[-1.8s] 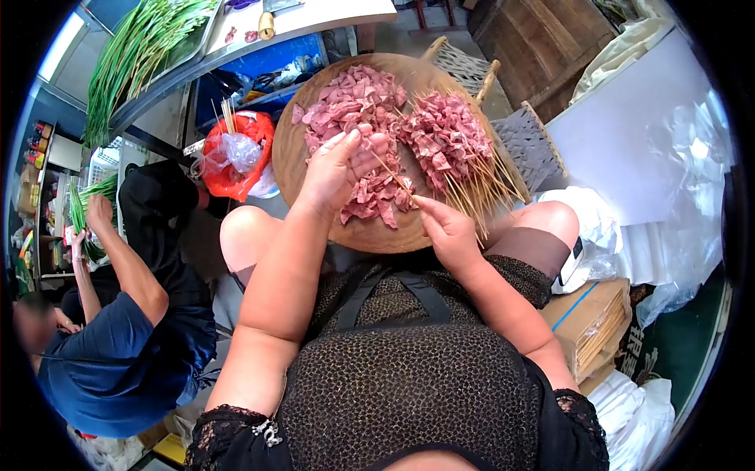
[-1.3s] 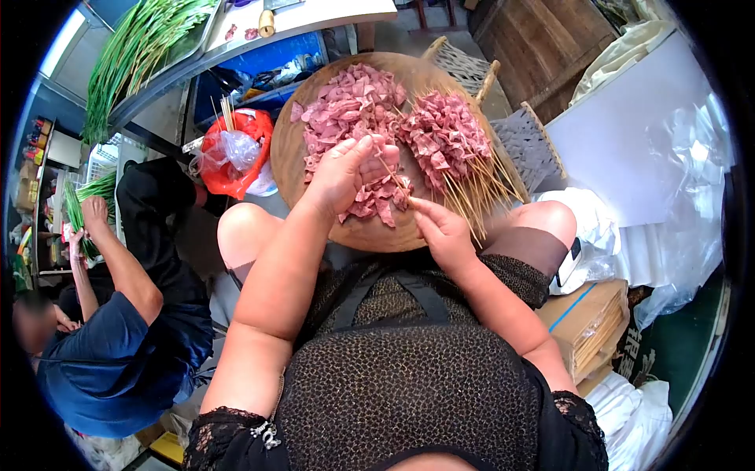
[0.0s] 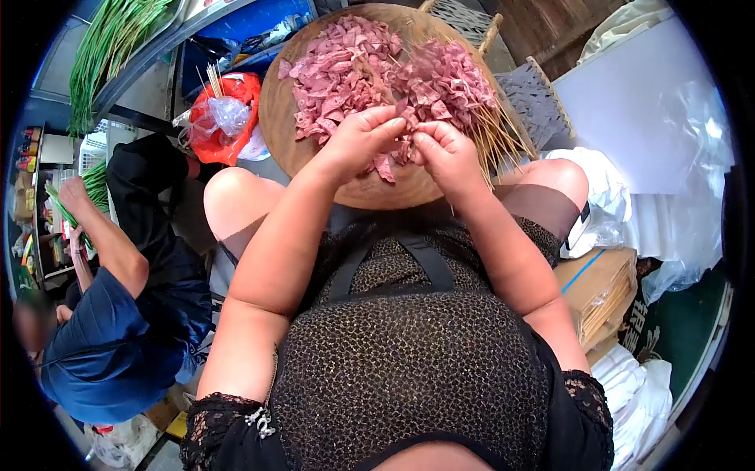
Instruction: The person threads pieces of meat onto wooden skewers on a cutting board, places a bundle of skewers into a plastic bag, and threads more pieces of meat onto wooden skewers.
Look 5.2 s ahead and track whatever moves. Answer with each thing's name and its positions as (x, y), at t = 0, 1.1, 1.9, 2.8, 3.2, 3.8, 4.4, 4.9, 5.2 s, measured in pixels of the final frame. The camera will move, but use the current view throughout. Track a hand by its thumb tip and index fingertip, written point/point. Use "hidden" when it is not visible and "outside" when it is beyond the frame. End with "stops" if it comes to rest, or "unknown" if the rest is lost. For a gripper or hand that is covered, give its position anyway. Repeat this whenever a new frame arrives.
wooden skewer with meat pieces: (399, 108) (380, 127) (381, 129) (387, 122) (393, 128) (391, 127) (393, 120) (362, 118) (384, 121)
small piece of raw meat: (401, 118) (332, 82) (332, 81) (340, 74) (351, 90) (355, 84) (381, 94) (362, 112) (384, 116)
left hand: (400, 118)/(413, 119) (330, 81)/(335, 81) (327, 81)/(332, 78) (331, 76)/(339, 68) (344, 84)/(357, 81) (347, 79)/(360, 74) (368, 88)/(382, 89) (349, 85)/(359, 79) (367, 88)/(384, 82)
right hand: (417, 135)/(409, 133) (413, 164)/(407, 162) (412, 165)/(407, 164) (420, 160)/(414, 155) (429, 162)/(423, 154) (423, 162)/(416, 156) (414, 151)/(408, 150) (399, 165)/(390, 165) (408, 158)/(400, 154)

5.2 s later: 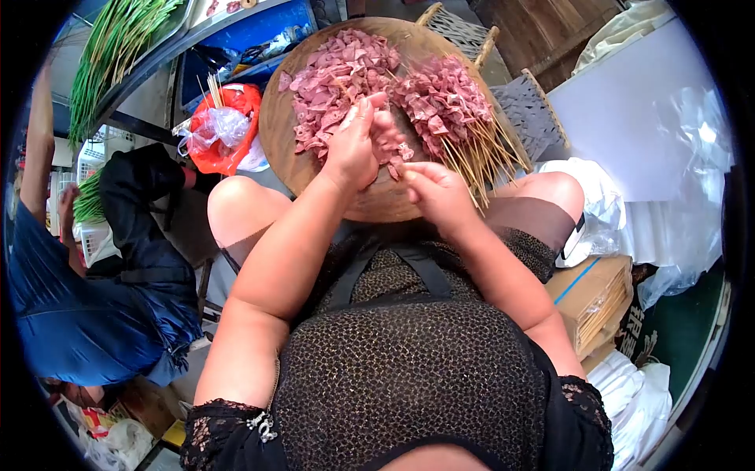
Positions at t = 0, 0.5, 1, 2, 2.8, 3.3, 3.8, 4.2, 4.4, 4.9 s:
wooden skewer with meat pieces: (382, 137) (429, 124) (386, 143) (391, 142) (422, 133) (398, 150) (403, 156) (398, 155) (403, 149) (425, 133)
small piece of raw meat: hidden hidden (337, 94) (368, 107) hidden hidden hidden hidden hidden hidden
small piece of raw meat: hidden hidden hidden hidden (391, 132) (351, 95) (357, 107) (370, 116) hidden hidden
left hand: (367, 104)/(382, 98) (399, 138)/(400, 128) (331, 89)/(346, 80) (360, 102)/(379, 96) (384, 133)/(384, 129) (341, 95)/(350, 85) (349, 100)/(359, 91) (357, 106)/(362, 91) (351, 99)/(353, 88) (398, 162)/(403, 157)
right hand: (406, 173)/(398, 169) (457, 170)/(445, 162) (433, 195)/(423, 191) (429, 195)/(420, 190) (448, 186)/(437, 181) (440, 202)/(431, 198) (447, 207)/(438, 203) (438, 206)/(428, 202) (438, 197)/(426, 194) (457, 183)/(446, 177)

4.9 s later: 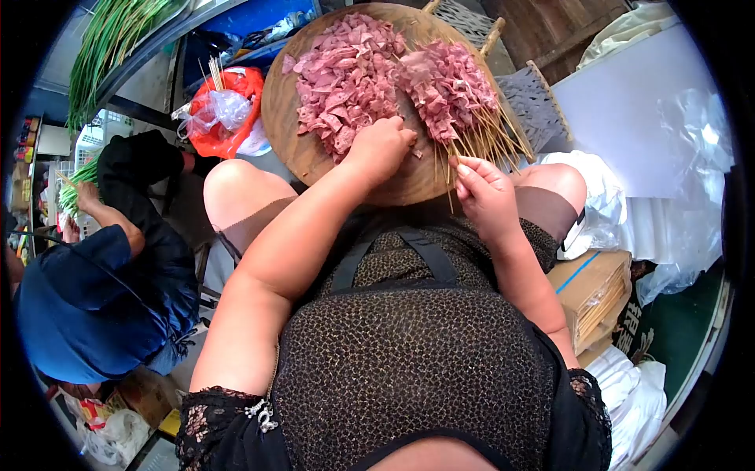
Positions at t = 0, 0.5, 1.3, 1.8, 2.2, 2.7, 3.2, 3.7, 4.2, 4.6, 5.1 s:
wooden skewer with meat pieces: (432, 115) (397, 136) (410, 134) (402, 128) (383, 109) (376, 113) (396, 95) (496, 56) hidden hidden hidden
small piece of raw meat: (412, 144) (346, 72) (361, 79) (370, 84) (364, 76) (369, 86) hidden hidden hidden hidden hidden
left hand: (402, 145)/(408, 141) (342, 69)/(352, 62) (350, 73)/(365, 70) (360, 78)/(372, 76) (358, 69)/(375, 66) (370, 82)/(383, 81) (382, 58)/(407, 65) (394, 69)/(403, 71) (356, 65)/(364, 54) (406, 61)/(411, 50) (417, 73)/(420, 61)
right hand: (463, 166)/(452, 160) (436, 184)/(427, 182) (451, 185)/(442, 178) (437, 177)/(426, 175) (423, 156)/(412, 153) (410, 159)/(399, 157) (419, 155)/(407, 153) (532, 112)/(528, 91) (688, 230)/(686, 191) (709, 207)/(710, 201) unknown

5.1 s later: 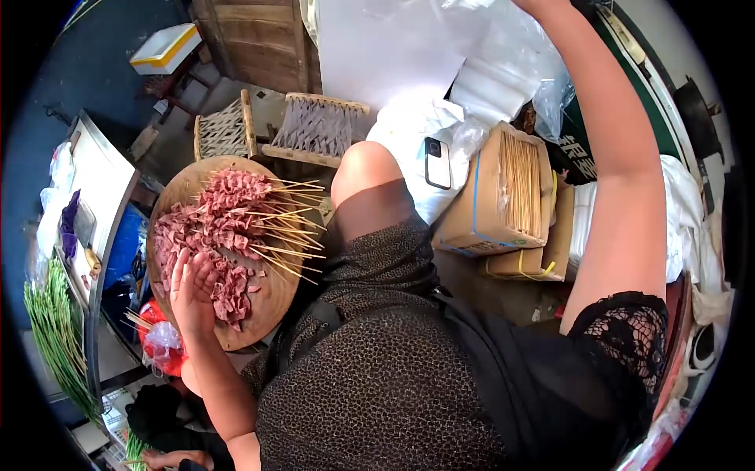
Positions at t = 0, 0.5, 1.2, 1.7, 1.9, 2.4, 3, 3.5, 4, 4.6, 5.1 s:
clear plastic bag: outside outside (244, 265) (185, 323) (175, 314) (156, 307) (160, 293) (152, 314) (214, 376) (209, 369) (209, 362)
left hand: (186, 268)/(186, 250) (177, 276)/(175, 260) (205, 251)/(242, 211) (137, 311)/(167, 293) (162, 310)/(171, 295) (89, 291)/(85, 278) (190, 302)/(192, 303) (163, 337)/(107, 306) (186, 385)/(176, 365) (190, 381)/(179, 358) (191, 378)/(178, 353)
right hand: outside outside (266, 307)/(247, 303) (220, 325)/(205, 326) (217, 344)/(187, 329) (170, 272)/(171, 265) (176, 287)/(191, 289) (148, 254)/(155, 265) (255, 216)/(257, 162) (276, 236)/(271, 184) (278, 224)/(285, 210)

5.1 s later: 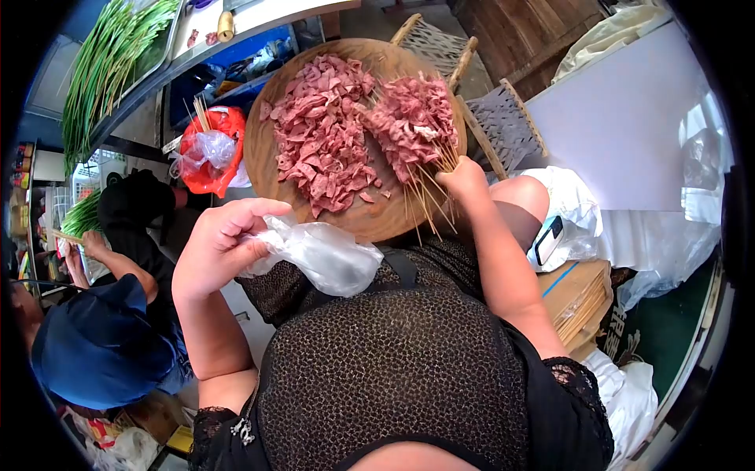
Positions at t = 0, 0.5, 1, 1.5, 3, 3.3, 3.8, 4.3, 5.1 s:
bundle of meat skewers: (421, 125) (425, 121) (443, 113) (434, 105) (476, 65) (485, 81) (465, 110) (518, 9) outside
clear plastic bag: (322, 254) (324, 254) (322, 256) (326, 256) (330, 227) (290, 196) (277, 195) (255, 122) (317, 118)
left hand: (269, 245)/(283, 211) (268, 247)/(282, 208) (261, 248)/(278, 209) (265, 248)/(283, 209) (272, 227)/(296, 188) (256, 204)/(261, 173) (247, 187)/(246, 155) (206, 93)/(233, 79) (200, 122)/(189, 83)
right hand: (443, 176)/(455, 170) (443, 176)/(441, 172) (453, 162)/(459, 159) (434, 154)/(444, 148) (462, 119)/(464, 119) (561, 86)/(563, 87) (492, 76)/(492, 66) (574, 63)/(579, 63) (455, 85)/(451, 81)

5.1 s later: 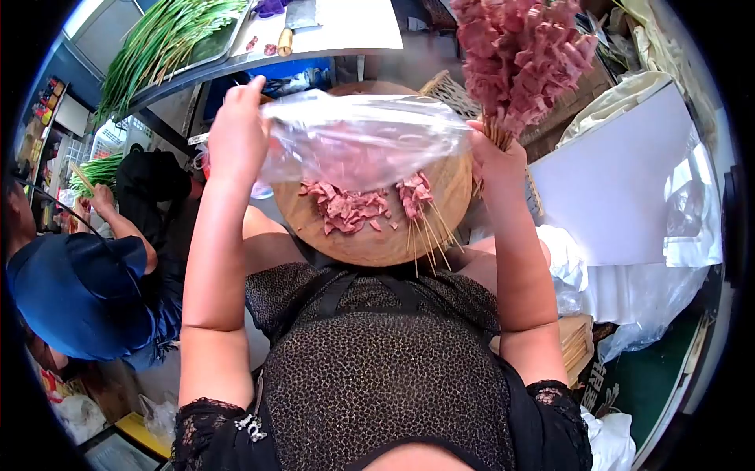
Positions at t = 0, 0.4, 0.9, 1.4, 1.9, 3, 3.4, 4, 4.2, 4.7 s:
bundle of meat skewers: (519, 68) (572, 86) (552, 110) (548, 105) (461, 82) (534, 120) (390, 177) (502, 175) (491, 174) (500, 143)
clear plastic bag: (360, 139) (379, 88) (398, 139) (388, 154) (383, 171) (362, 107) (364, 91) (314, 105) (311, 101) (306, 110)
left hand: (260, 116)/(261, 80) (324, 107)/(300, 72) (364, 135)/(378, 132) (335, 152)/(347, 146) (386, 164)/(380, 129) (347, 72)/(350, 59) (338, 47)/(341, 33) (277, 58)/(279, 43) (278, 70)/(283, 54) (265, 66)/(269, 49)
right hand: (471, 134)/(468, 131) (457, 131)/(473, 138) (450, 173)/(454, 155) (464, 160)/(468, 138) (402, 172)/(407, 167) (494, 176)/(499, 165) (439, 214)/(440, 194) (559, 150)/(557, 150) (530, 130)/(538, 133) (549, 115)/(552, 116)

